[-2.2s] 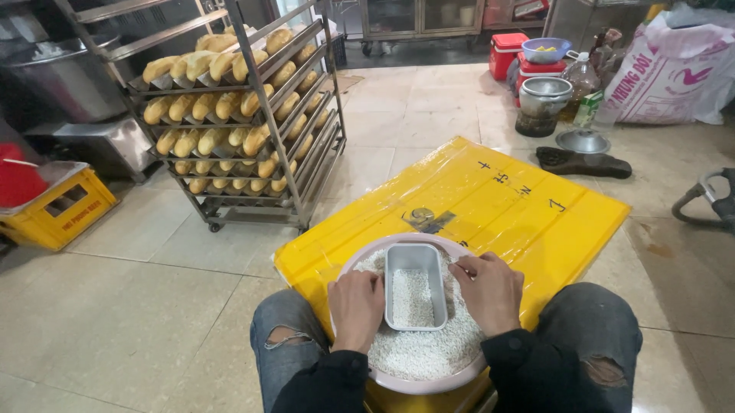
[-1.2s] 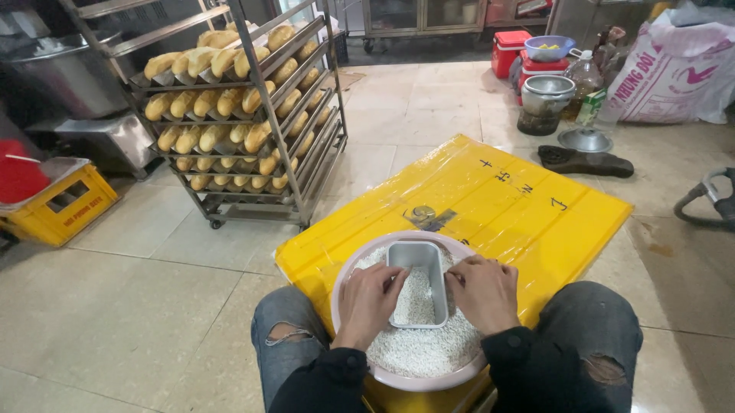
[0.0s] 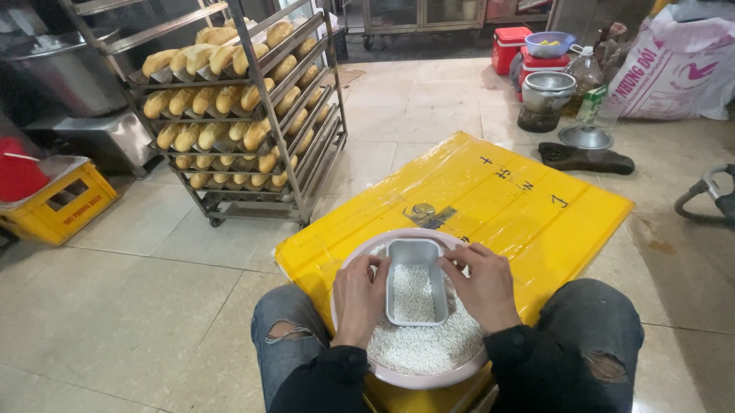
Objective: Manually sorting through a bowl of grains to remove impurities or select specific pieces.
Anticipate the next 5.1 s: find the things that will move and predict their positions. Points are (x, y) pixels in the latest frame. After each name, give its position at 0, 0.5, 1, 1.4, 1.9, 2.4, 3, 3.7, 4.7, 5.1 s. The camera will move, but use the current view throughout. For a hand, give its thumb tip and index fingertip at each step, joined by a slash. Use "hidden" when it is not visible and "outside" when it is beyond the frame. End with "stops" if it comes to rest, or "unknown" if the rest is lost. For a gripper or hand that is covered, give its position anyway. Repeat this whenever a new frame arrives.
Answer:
left hand: (388, 263)/(383, 268) (413, 284)/(407, 279) (382, 273)/(373, 282) (380, 272)/(373, 279) (378, 270)/(377, 277) (375, 263)/(375, 268) (384, 264)/(384, 268) (378, 269)/(376, 278) (377, 274)/(380, 283) (375, 270)/(374, 276)
right hand: (442, 264)/(448, 263) (451, 279)/(451, 280) (453, 266)/(460, 265) (448, 260)/(448, 257) (449, 280)/(450, 279) (449, 280)/(448, 279) (443, 260)/(443, 260) (447, 276)/(449, 277) (449, 278)/(447, 278) (450, 265)/(454, 269)

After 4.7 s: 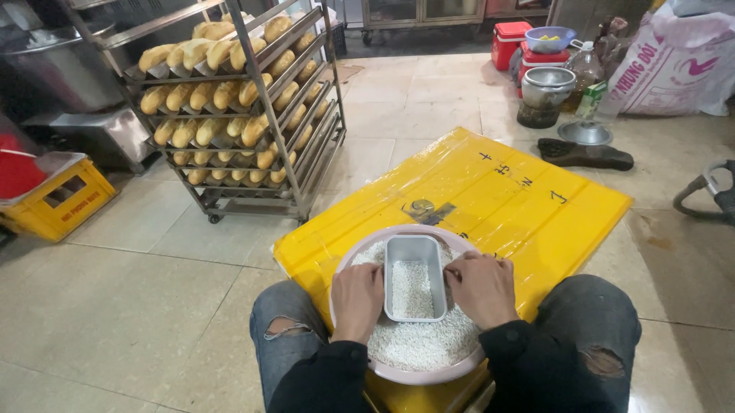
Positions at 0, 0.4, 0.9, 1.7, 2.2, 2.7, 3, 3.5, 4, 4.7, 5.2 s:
left hand: (377, 269)/(380, 278) (375, 265)/(374, 271) (385, 257)/(386, 265) (382, 254)/(380, 260) (373, 267)/(371, 269) (373, 265)/(371, 271) (409, 277)/(400, 282) (378, 273)/(377, 281) (372, 266)/(373, 268) (376, 273)/(377, 283) (373, 269)/(370, 271)
right hand: (449, 274)/(447, 274) (450, 261)/(454, 265) (449, 260)/(451, 262) (454, 250)/(460, 250) (451, 267)/(456, 265) (454, 267)/(456, 266) (428, 276)/(427, 271) (453, 279)/(455, 278) (453, 267)/(462, 267) (448, 280)/(451, 278) (453, 270)/(459, 268)

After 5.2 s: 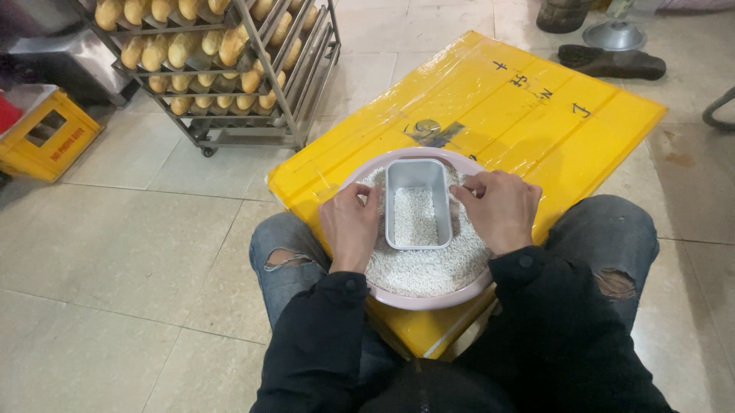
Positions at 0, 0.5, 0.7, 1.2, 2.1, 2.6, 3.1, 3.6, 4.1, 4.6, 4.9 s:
left hand: (372, 191)/(370, 193) (374, 181)/(376, 181) (379, 192)/(379, 199) (378, 193)/(376, 198) (378, 197)/(377, 200) (375, 183)/(371, 188) (378, 187)/(379, 188) (379, 198)/(381, 202) (373, 187)/(373, 187) (391, 188)/(391, 186) (379, 199)/(380, 206)
right hand: (461, 189)/(467, 186) (457, 177)/(454, 172) (457, 192)/(460, 190) (459, 196)/(460, 195) (456, 202)/(457, 201) (462, 185)/(468, 182) (456, 192)/(454, 190) (456, 203)/(454, 199) (462, 184)/(465, 182) (453, 182)/(449, 178) (455, 203)/(455, 201)

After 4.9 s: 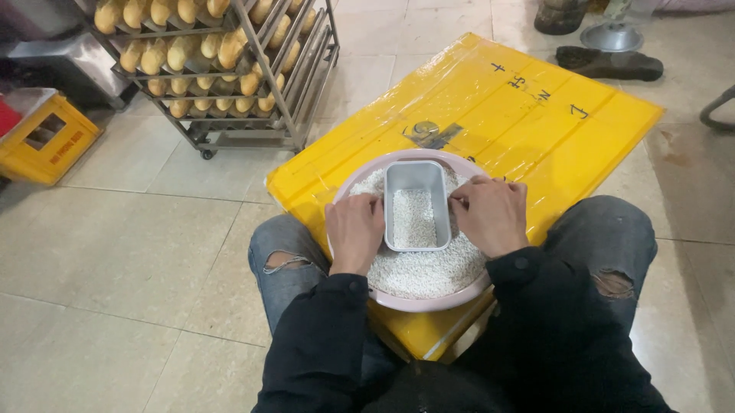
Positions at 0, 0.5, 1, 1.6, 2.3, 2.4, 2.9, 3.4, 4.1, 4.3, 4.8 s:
left hand: (377, 200)/(379, 207) (378, 197)/(377, 202) (403, 195)/(402, 195) (378, 197)/(375, 202) (402, 194)/(397, 199) (385, 189)/(382, 192) (377, 196)/(375, 201) (377, 188)/(375, 191) (383, 187)/(381, 193) (387, 188)/(382, 193) (390, 192)/(386, 199)
right hand: (453, 203)/(454, 201) (457, 189)/(462, 187) (446, 183)/(442, 180) (454, 204)/(455, 203) (441, 193)/(439, 187) (449, 190)/(449, 184) (454, 202)/(452, 201) (453, 204)/(454, 200) (461, 185)/(469, 184) (463, 179)/(472, 180) (453, 199)/(455, 198)

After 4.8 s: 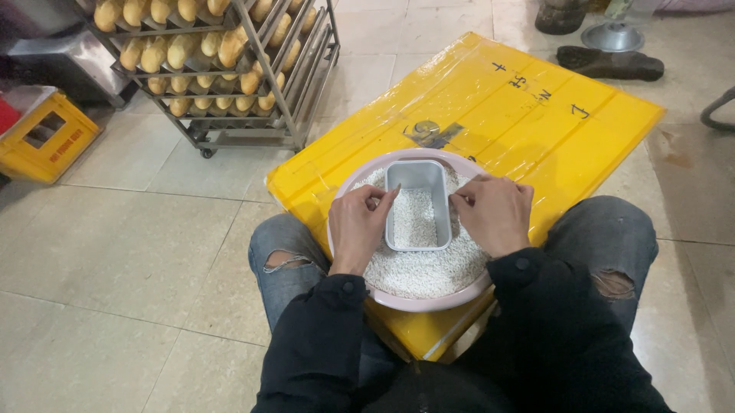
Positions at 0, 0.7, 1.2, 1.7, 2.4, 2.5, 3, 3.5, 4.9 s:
left hand: (391, 192)/(387, 198) (394, 192)/(387, 198) (379, 186)/(379, 186) (378, 195)/(376, 201) (403, 195)/(402, 195) (407, 207)/(407, 204) (378, 199)/(380, 203) (381, 187)/(380, 186) (410, 206)/(404, 210)
right hand: (454, 198)/(456, 198) (460, 183)/(465, 182) (456, 181)/(459, 180) (452, 197)/(455, 196) (437, 194)/(436, 191) (435, 198)/(437, 195) (456, 204)/(456, 202) (455, 180)/(462, 180) (427, 199)/(426, 196)

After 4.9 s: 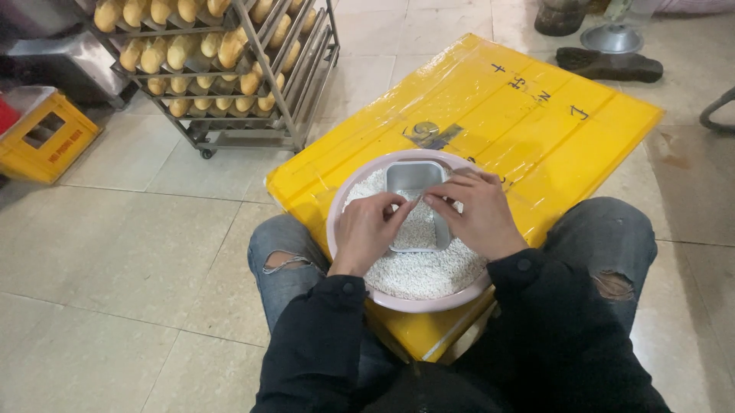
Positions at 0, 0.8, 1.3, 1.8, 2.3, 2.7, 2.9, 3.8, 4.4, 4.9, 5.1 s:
left hand: (408, 206)/(403, 210) (374, 195)/(373, 199) (392, 191)/(393, 191) (377, 203)/(380, 203) (398, 191)/(392, 196) (377, 200)/(379, 205) (378, 203)/(379, 203) (372, 192)/(369, 202) (391, 190)/(387, 193) (368, 200)/(367, 206) (373, 193)/(369, 198)
right hand: (425, 199)/(425, 196) (455, 198)/(457, 197) (448, 184)/(447, 183) (451, 201)/(451, 200) (441, 189)/(442, 186) (453, 192)/(452, 188) (453, 205)/(450, 200) (459, 193)/(463, 191) (450, 190)/(447, 182) (454, 201)/(453, 201) (454, 204)/(453, 202)

